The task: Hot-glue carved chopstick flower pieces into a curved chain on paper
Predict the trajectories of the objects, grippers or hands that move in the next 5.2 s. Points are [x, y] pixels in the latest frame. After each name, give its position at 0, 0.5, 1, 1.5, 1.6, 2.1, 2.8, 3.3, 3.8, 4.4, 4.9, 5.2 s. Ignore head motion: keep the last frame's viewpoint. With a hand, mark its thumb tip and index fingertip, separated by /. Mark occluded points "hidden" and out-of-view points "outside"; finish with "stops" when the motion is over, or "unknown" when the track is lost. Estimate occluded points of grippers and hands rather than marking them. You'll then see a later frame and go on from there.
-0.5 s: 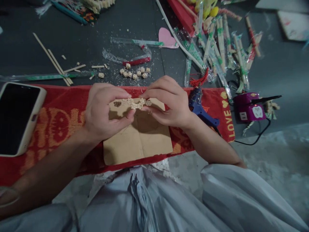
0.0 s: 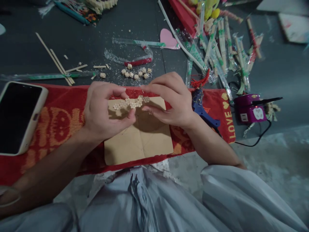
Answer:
chain of glued wooden flower pieces: [130, 103] [130, 106] [130, 107] [129, 102] [128, 101] [126, 101] [129, 101] [131, 102] [128, 99] [132, 102] [140, 103] [139, 102]
left hand: [129, 108]/[126, 93] [129, 111]/[125, 93] [131, 108]/[127, 99] [127, 107]/[119, 87] [126, 107]/[121, 87] [128, 106]/[116, 88] [125, 107]/[123, 91] [132, 105]/[129, 95] [125, 102]/[125, 92] [134, 105]/[130, 93] [135, 108]/[139, 105] [132, 108]/[135, 101]
right hand: [143, 109]/[138, 92] [140, 105]/[137, 104] [145, 103]/[138, 103] [155, 90]/[148, 91] [161, 86]/[153, 90] [181, 63]/[182, 73] [143, 101]/[142, 104] [146, 99]/[145, 102] [166, 80]/[163, 84] [133, 117]/[143, 111] [134, 120]/[141, 113] [137, 115]/[145, 113]

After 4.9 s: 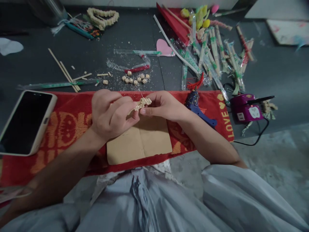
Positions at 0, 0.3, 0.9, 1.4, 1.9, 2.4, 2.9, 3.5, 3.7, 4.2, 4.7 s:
chain of glued wooden flower pieces: [139, 106] [138, 105] [133, 102] [139, 107] [142, 98] [141, 98] [142, 98] [137, 108] [135, 107] [130, 102] [135, 110]
small carved wooden flower piece: [149, 113] [149, 113] [149, 113] [149, 113] [149, 113] [149, 113] [149, 113] [148, 112] [148, 112] [147, 112] [160, 83]
left hand: [135, 110]/[138, 107] [133, 110]/[134, 103] [130, 107]/[128, 91] [136, 111]/[139, 98] [144, 104]/[138, 100] [136, 96]/[127, 101] unknown
right hand: [133, 120]/[141, 115] [137, 116]/[144, 114] [156, 104]/[149, 103] [136, 114]/[142, 109] [135, 109]/[144, 102] [136, 108]/[143, 102] [140, 105]/[145, 104] [135, 108]/[147, 109] [131, 108]/[144, 109] [149, 113]/[144, 111] [151, 109]/[147, 105]

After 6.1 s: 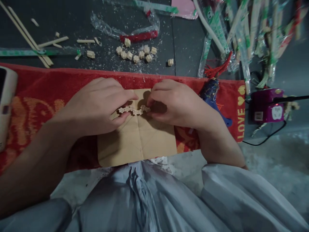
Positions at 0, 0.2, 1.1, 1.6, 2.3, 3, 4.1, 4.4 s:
left hand: [128, 109]/[137, 99] [135, 113]/[138, 97] [141, 115]/[138, 100] [141, 111]/[140, 110] [142, 109]/[138, 109] [142, 110]/[139, 104] [124, 110]/[117, 110] [124, 110]/[118, 110]

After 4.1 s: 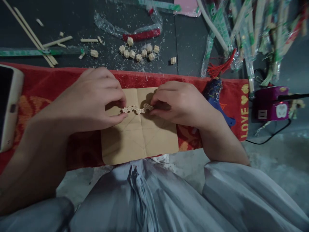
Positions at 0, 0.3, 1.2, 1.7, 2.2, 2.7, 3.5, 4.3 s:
left hand: [127, 109]/[120, 108] [127, 109]/[121, 108] [132, 110]/[132, 105] [131, 109]/[127, 108] [129, 107]/[126, 108] [130, 109]/[126, 109] stops

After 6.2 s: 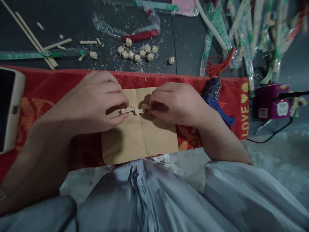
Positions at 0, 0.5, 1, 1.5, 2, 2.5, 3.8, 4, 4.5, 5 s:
chain of glued wooden flower pieces: [135, 110] [135, 108] [138, 112] [135, 111] [136, 109] [135, 111] [135, 114] [137, 115] stops
left hand: [129, 109]/[126, 111] [130, 109]/[125, 108] [148, 102]/[143, 102] [148, 102]/[141, 103] [150, 107]/[140, 104] [153, 111]/[139, 106] [155, 110]/[143, 105] [157, 113]/[143, 107] [157, 116]/[144, 111] [158, 113]/[147, 104]
right hand: [150, 108]/[150, 108] [150, 102]/[148, 104] [147, 96]/[140, 98] [145, 106]/[138, 95] [142, 104]/[141, 99] [143, 107]/[139, 103] [145, 101]/[142, 103] [145, 104]/[143, 106] [145, 110]/[141, 108] [148, 104]/[141, 104]

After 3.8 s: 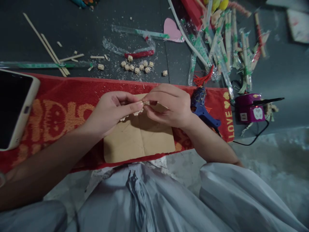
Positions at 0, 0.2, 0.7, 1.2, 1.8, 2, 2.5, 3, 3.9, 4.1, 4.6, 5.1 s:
chain of glued wooden flower pieces: [135, 113] [137, 114] [138, 116] [138, 112] [132, 105] [126, 104] [129, 106] hidden hidden hidden hidden [126, 117]
small carved wooden flower piece: [146, 103] [146, 105] [146, 109] [150, 102] [153, 95] [154, 94] [154, 92] [150, 95] [143, 104] [143, 105] [142, 104] [141, 102]
left hand: [152, 110]/[142, 107] [154, 113]/[142, 109] [154, 115]/[143, 112] [154, 111]/[145, 105] [144, 99]/[139, 98] [142, 104]/[138, 101] [142, 107]/[143, 103] [137, 106]/[138, 104] [147, 109]/[142, 106] [151, 110]/[142, 107] [148, 111]/[140, 109] [144, 108]/[138, 112]
right hand: [144, 103]/[141, 104] [144, 105]/[142, 107] [144, 110]/[140, 109] [147, 105]/[141, 105] [149, 98]/[142, 97] [150, 97]/[142, 94] [152, 94]/[142, 93] [148, 100]/[140, 96] [143, 111]/[136, 105] [143, 110]/[136, 105] [142, 110]/[135, 105] [140, 108]/[133, 104]

